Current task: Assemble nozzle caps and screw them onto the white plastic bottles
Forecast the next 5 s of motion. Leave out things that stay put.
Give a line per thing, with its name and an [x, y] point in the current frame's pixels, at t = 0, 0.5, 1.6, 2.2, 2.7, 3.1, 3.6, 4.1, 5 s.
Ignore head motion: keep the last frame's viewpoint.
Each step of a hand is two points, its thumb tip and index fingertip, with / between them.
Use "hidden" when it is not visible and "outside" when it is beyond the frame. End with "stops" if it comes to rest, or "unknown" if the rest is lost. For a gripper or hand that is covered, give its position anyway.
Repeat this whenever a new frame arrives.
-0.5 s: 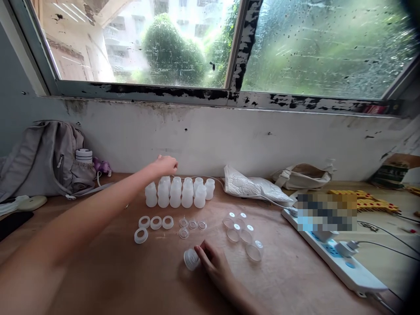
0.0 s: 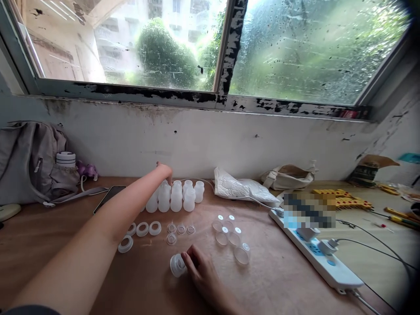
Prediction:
white screw collar ring: [177, 265] [178, 265] [184, 246] [182, 249] [181, 254] [182, 254] hidden hidden [168, 256]
clear silicone nozzle: [183, 262] [183, 263] [191, 244] [189, 246] [189, 253] [189, 251] hidden hidden [175, 253]
white plastic bottle: [166, 184] [169, 168] [167, 255] [164, 256] [165, 260] [168, 265] [179, 273] [181, 271] [152, 264]
clear dome cap: [241, 255] [241, 255] [241, 255] [241, 255] [241, 255] [241, 255] [241, 255] [241, 255] [202, 248]
left hand: [181, 182]/[176, 177] [177, 159]/[171, 155] [168, 266]/[171, 241] [167, 266]/[167, 243] [167, 271]/[170, 246] [174, 275]/[174, 256] [183, 300]/[187, 283] [184, 292]/[190, 270] [157, 276]/[158, 248]
right hand: [183, 254]/[187, 265] [183, 253]/[187, 264] [195, 242]/[195, 239] [191, 246]/[192, 242] [191, 244]/[199, 262] [184, 261]/[182, 246] [178, 244]/[180, 246] [177, 248]/[181, 244] [206, 254]/[204, 241]

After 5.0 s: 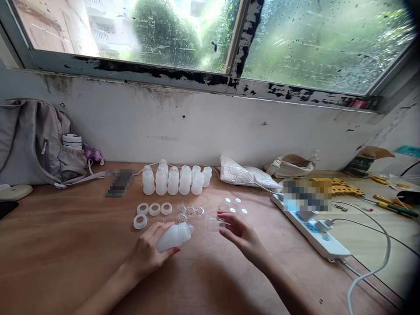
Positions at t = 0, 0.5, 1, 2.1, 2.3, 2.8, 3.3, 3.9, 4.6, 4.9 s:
white screw collar ring: [184, 231] [182, 235] [187, 241] [188, 245] [189, 235] [215, 157] hidden hidden hidden hidden
clear silicone nozzle: [191, 228] [190, 232] [195, 239] [196, 243] [197, 232] [223, 158] hidden hidden hidden hidden
white plastic bottle: [170, 238] [167, 242] [170, 247] [171, 252] [173, 243] [198, 155] [176, 170] stops
clear dome cap: [215, 225] [193, 231] [199, 237] [198, 243] [199, 232] [225, 159] [179, 156] [175, 160] stops
left hand: [176, 247]/[175, 224] [173, 251]/[172, 225] [176, 256]/[175, 231] [178, 259]/[179, 236] [180, 251]/[177, 227] [164, 228]/[166, 214] [163, 232]/[171, 223] [161, 229]/[169, 222] [151, 220]/[154, 207] [149, 216]/[148, 204]
right hand: [222, 229]/[218, 218] [199, 236]/[197, 231] [200, 236]/[195, 225] [197, 252]/[191, 235] [198, 237]/[193, 223] [223, 159]/[225, 152] [176, 158]/[176, 153] [173, 165]/[172, 160] [187, 195]/[184, 197] [184, 219]/[183, 215]

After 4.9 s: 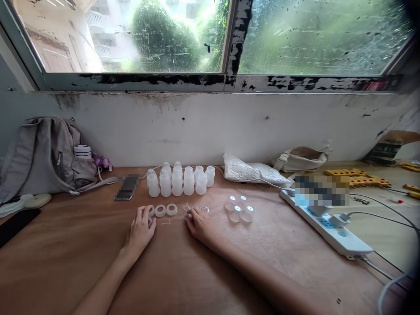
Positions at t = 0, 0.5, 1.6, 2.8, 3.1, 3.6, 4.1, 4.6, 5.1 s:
white screw collar ring: [150, 221] [188, 219] [187, 216] [191, 217] [190, 218] [192, 221] [191, 222] [192, 226] [192, 228]
clear silicone nozzle: [188, 215] [196, 211] [192, 216] [192, 214] [190, 216] [192, 218] [191, 219] [192, 223] [192, 225]
left hand: [155, 217]/[154, 206] [183, 206]/[191, 208] [187, 214]/[193, 210] [195, 220]/[193, 211] [193, 221]/[191, 213] [193, 221]/[193, 216] [190, 215]/[192, 216] [191, 217]/[192, 224] [193, 220]/[191, 225]
right hand: [189, 219]/[188, 215] [199, 218]/[193, 213] [197, 229]/[188, 216] [196, 216]/[193, 212] [195, 221]/[193, 214] [195, 222]/[193, 216] [194, 215]/[194, 217] [193, 218]/[195, 223] [193, 221]/[196, 224]

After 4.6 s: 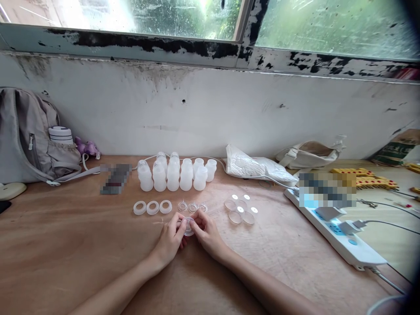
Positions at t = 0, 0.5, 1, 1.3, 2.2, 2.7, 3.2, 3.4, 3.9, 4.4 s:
white screw collar ring: [188, 227] [188, 230] [187, 225] [187, 222] [182, 217] [183, 219] [182, 218] [185, 222] stops
white plastic bottle: [187, 164] [187, 164] [187, 164] [187, 164] [187, 164] [187, 164] [187, 164] [187, 164] [187, 164] [195, 161]
left hand: [188, 219]/[188, 226] [189, 222]/[186, 227] [189, 225]/[188, 222] [188, 222]/[187, 218] [186, 216]/[186, 212] [185, 214]/[186, 213] [180, 211]/[181, 210] [186, 217]/[186, 213] [188, 227]/[189, 219] [188, 226]/[187, 219]
right hand: [189, 220]/[192, 225] [189, 222]/[192, 226] [191, 226]/[189, 222] [191, 222]/[191, 220] [187, 220]/[187, 217] [189, 219]/[187, 219] [193, 215]/[193, 217] [194, 214]/[195, 217] [197, 194]/[196, 197] [193, 163]/[189, 161]

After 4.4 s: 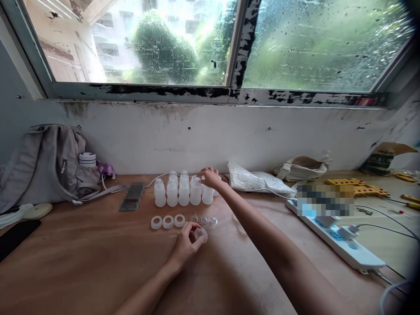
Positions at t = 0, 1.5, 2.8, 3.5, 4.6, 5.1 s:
white screw collar ring: [201, 235] [198, 227] [203, 227] [201, 229] [204, 234] [205, 236]
clear silicone nozzle: [198, 234] [193, 226] [197, 224] [195, 227] [197, 230] [198, 233]
white plastic bottle: [203, 178] [216, 233] [221, 243] [218, 237] [222, 247] [224, 247]
left hand: [203, 237]/[202, 230] [194, 224]/[194, 224] [203, 229]/[201, 220] [204, 229]/[202, 222] [203, 235]/[205, 227] [206, 240]/[206, 231]
right hand: [201, 179]/[197, 178] [214, 244]/[215, 220] [219, 237]/[215, 238] [223, 244]/[214, 233] [219, 244]/[215, 239] [220, 246]/[214, 240]

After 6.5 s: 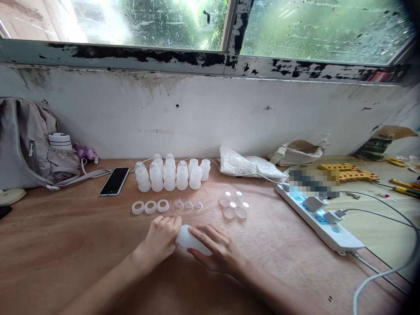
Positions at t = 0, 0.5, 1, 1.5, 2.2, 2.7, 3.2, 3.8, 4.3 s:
white screw collar ring: [187, 208] [188, 201] [188, 203] [189, 202] [186, 208] [193, 216] [193, 220] [192, 219] [212, 144]
clear silicone nozzle: [181, 203] [183, 196] [188, 195] [194, 196] [195, 206] [200, 214] [200, 219] [199, 216] [220, 143]
white plastic bottle: [193, 241] [204, 214] [189, 225] [177, 218] [170, 216] [175, 222] [175, 226] [175, 227] [194, 143]
clear dome cap: [229, 212] [229, 212] [229, 212] [220, 208] [209, 204] [202, 213] [202, 218] [201, 216] [221, 144]
left hand: [170, 235]/[177, 233] [180, 216]/[181, 207] [191, 224]/[194, 215] [175, 210]/[177, 208] [167, 207]/[167, 214] [172, 211]/[172, 219] [171, 216]/[170, 224] [170, 220]/[172, 223] [166, 203]/[165, 192]
right hand: [194, 250]/[188, 228] [206, 216]/[203, 207] [199, 225]/[190, 216] [226, 208]/[218, 203] [217, 199]/[215, 198] [207, 213]/[206, 208] [205, 218]/[202, 212] [203, 217]/[200, 210] [219, 149]/[222, 139]

